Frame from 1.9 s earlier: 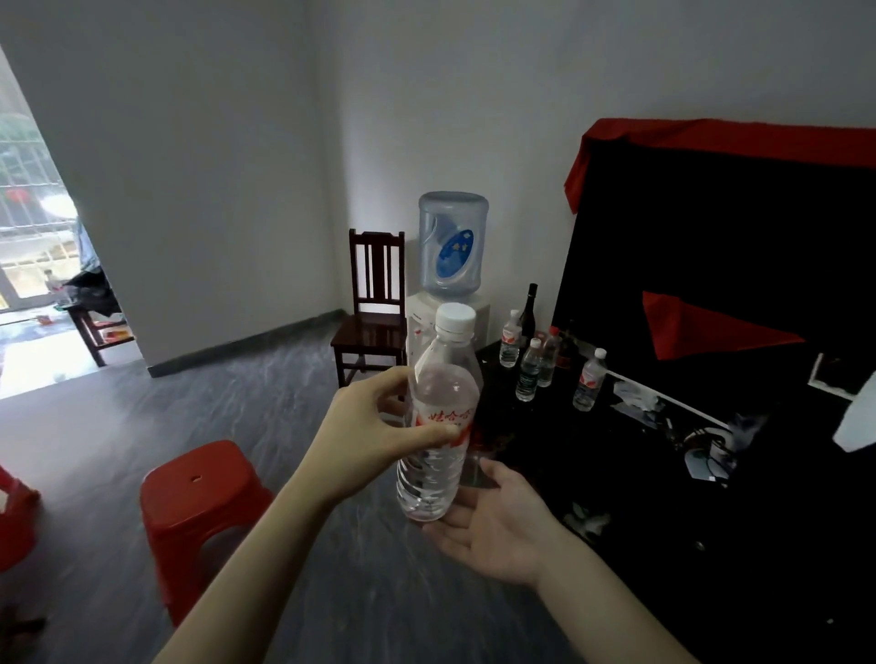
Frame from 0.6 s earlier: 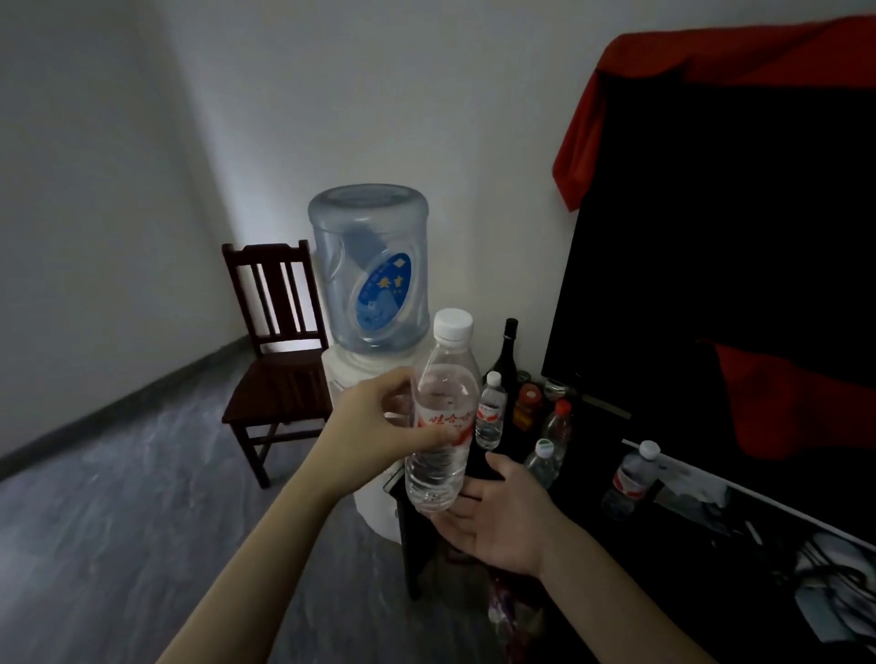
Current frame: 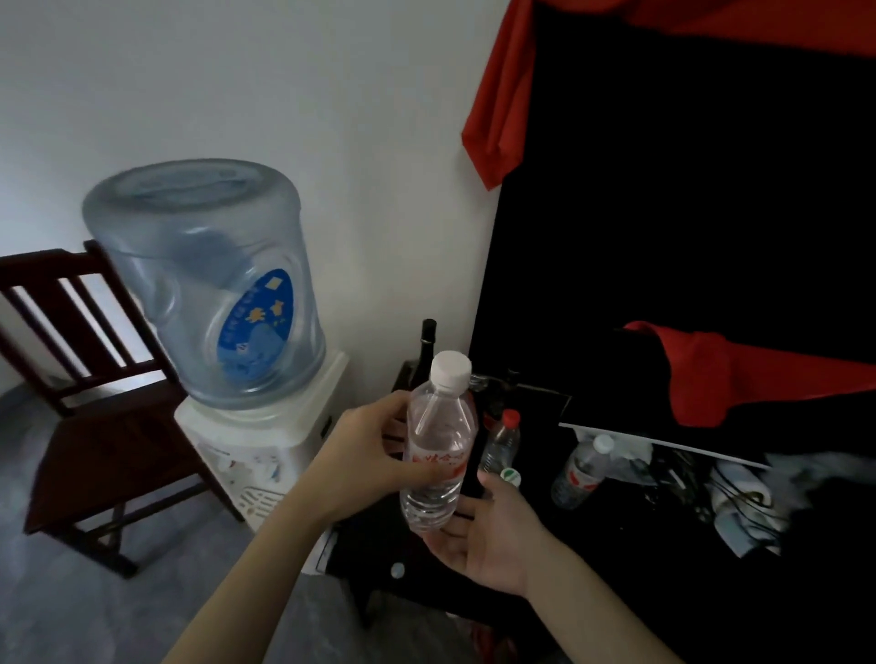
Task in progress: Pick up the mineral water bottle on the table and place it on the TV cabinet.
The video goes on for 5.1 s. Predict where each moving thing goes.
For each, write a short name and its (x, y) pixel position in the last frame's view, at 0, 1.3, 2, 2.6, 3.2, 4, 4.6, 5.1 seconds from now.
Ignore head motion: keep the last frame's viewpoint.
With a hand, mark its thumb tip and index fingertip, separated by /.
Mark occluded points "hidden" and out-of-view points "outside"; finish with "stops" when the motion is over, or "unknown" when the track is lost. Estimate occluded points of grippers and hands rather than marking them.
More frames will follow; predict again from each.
clear water bottle with white cap and red label: (438, 442) (502, 551) (510, 558) (521, 575) hidden hidden hidden hidden
left hand: (450, 470)/(440, 416) (508, 587)/(500, 548) (499, 598)/(507, 545) (502, 469)/(502, 440) outside unknown
right hand: (473, 472)/(427, 507) (512, 584)/(495, 593) (524, 565)/(503, 582) (589, 480)/(580, 488) outside unknown

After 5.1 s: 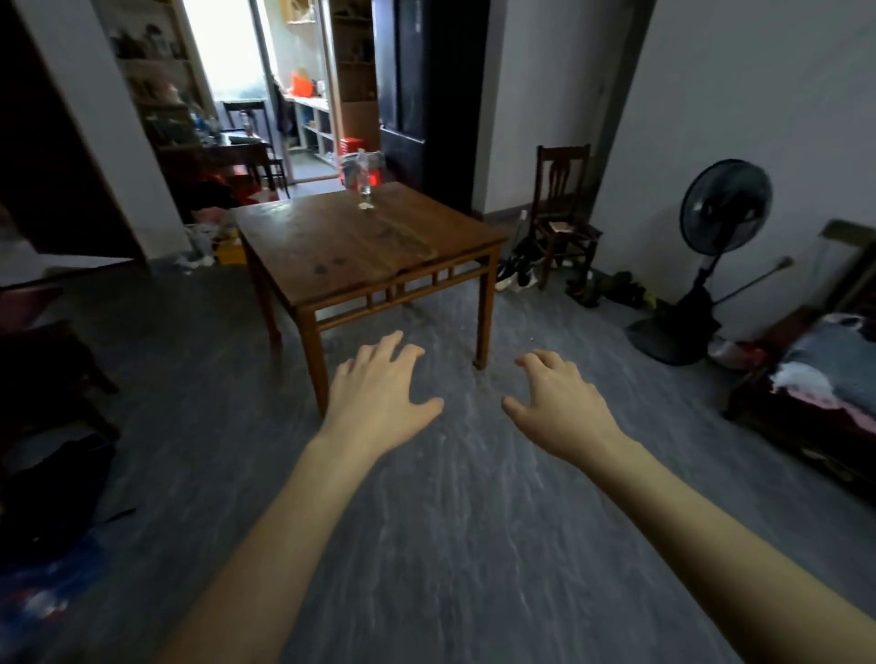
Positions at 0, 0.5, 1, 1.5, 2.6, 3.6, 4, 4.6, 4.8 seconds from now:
left hand: (449, 396)/(423, 343) (538, 300)/(524, 272) (552, 241)/(543, 222) (544, 191)/(539, 176) (504, 161)/(492, 153) (473, 143)/(459, 138) (455, 142)/(441, 138) (406, 143)/(391, 141) (395, 146)/(381, 144)
right hand: (500, 393)/(515, 359) (577, 299)/(587, 283) (587, 237)/(594, 230) (574, 187)/(583, 179) (516, 156)/(513, 151) (479, 135)/(472, 133) (457, 136)/(449, 135) (407, 139)/(398, 138) (395, 141)/(385, 140)

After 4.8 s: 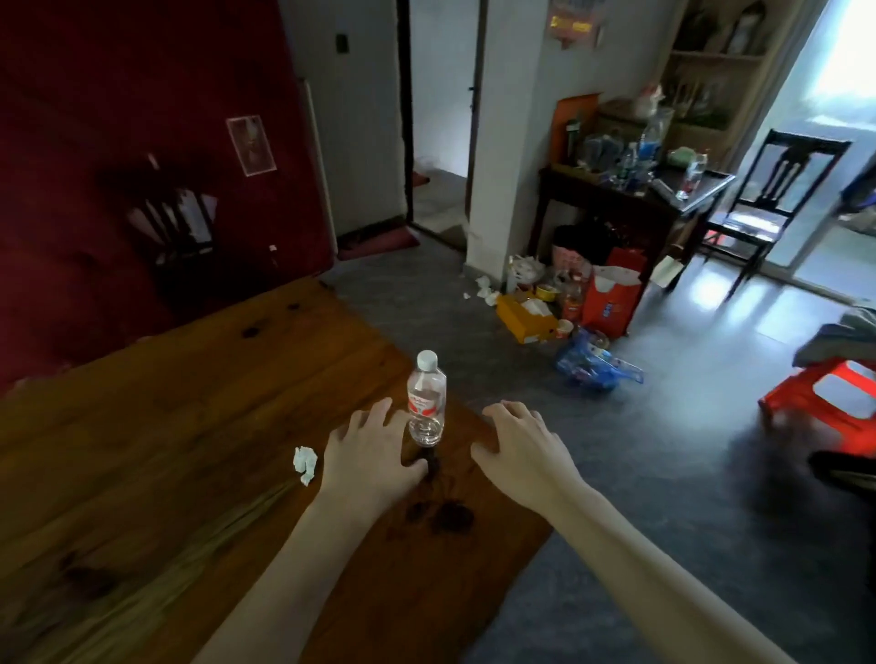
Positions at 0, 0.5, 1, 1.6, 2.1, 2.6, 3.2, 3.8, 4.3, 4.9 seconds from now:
clear water bottle with white cap and red label: (426, 400) (426, 400) (426, 394) (402, 366) (329, 376) (131, 543) hidden hidden hidden hidden
left hand: (429, 456)/(410, 405) (432, 405)/(401, 372) (454, 399)/(402, 378) (422, 365)/(384, 341) (354, 367)/(299, 340) (161, 539)/(55, 509) unknown
right hand: (473, 440)/(481, 403) (458, 376)/(457, 353) (452, 383)/(447, 366) (438, 391)/(435, 386) (369, 385)/(352, 423) (224, 503)/(205, 569) outside unknown

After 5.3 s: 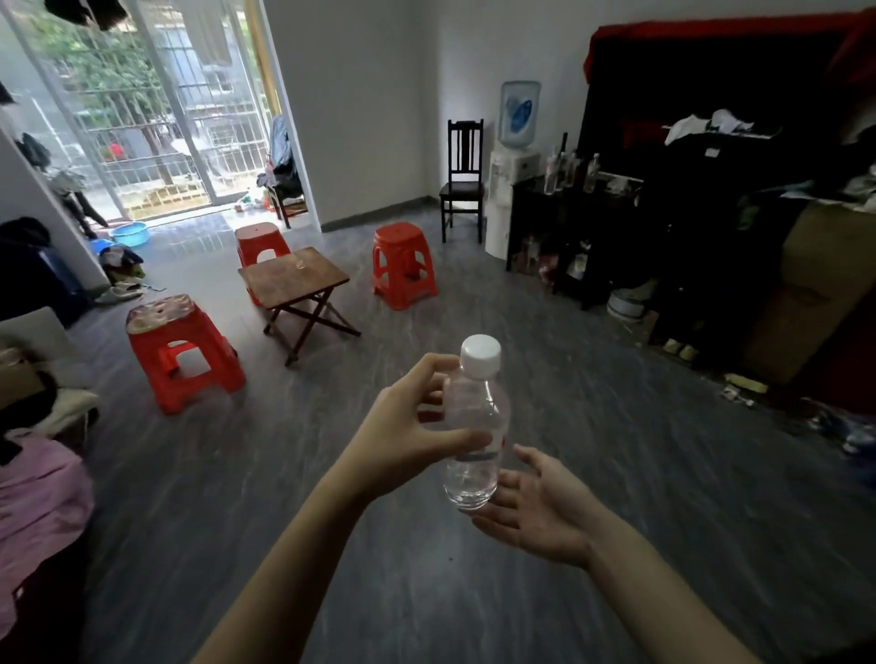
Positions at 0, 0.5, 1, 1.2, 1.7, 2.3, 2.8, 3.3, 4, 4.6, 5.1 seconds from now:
clear water bottle with white cap and red label: (475, 424) (478, 287) (450, 209) (452, 193) (498, 163) (503, 148) (495, 133) (514, 125) (531, 119) (552, 118) (578, 127)
left hand: (486, 436)/(471, 370) (483, 296)/(474, 256) (454, 216)/(452, 187) (456, 197)/(456, 174) (502, 164)/(501, 148) (505, 150)/(505, 135) (497, 134)/(497, 121) (516, 126)/(517, 115) (531, 120)/(534, 110) (552, 118)/(557, 110) (578, 127)/(584, 122)
right hand: (506, 450)/(466, 481) (505, 329)/(476, 353) (473, 250)/(452, 268) (473, 234)/(455, 252) (513, 201)/(496, 217) (517, 178)/(503, 191) (507, 161)/(495, 173) (525, 151)/(514, 161) (542, 143)/(530, 152) (561, 141)/(550, 149) (585, 150)/(575, 155)

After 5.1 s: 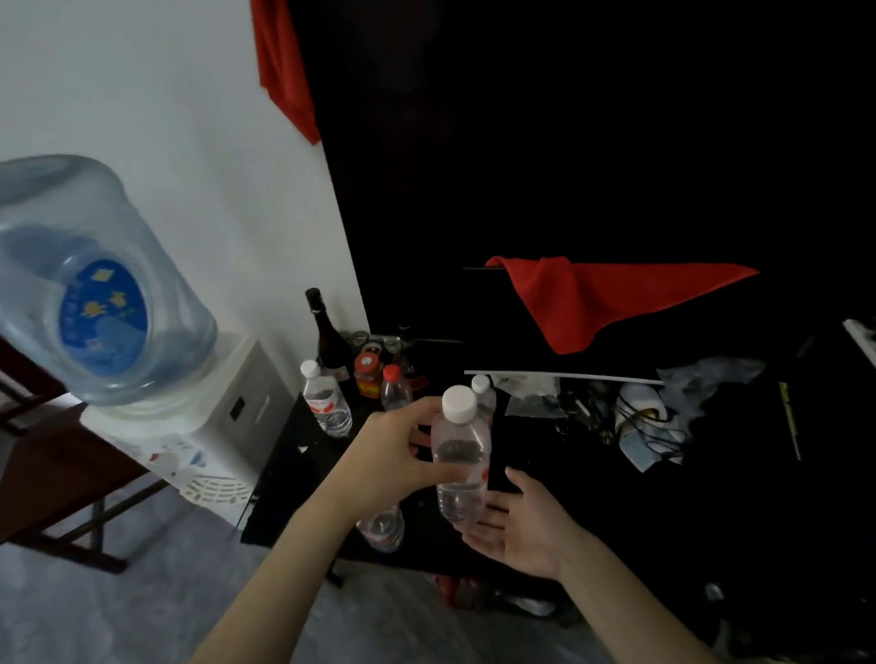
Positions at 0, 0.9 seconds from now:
left hand: (469, 471)/(462, 407) (474, 472)/(465, 444)
right hand: (501, 473)/(466, 502) (498, 464)/(480, 490)

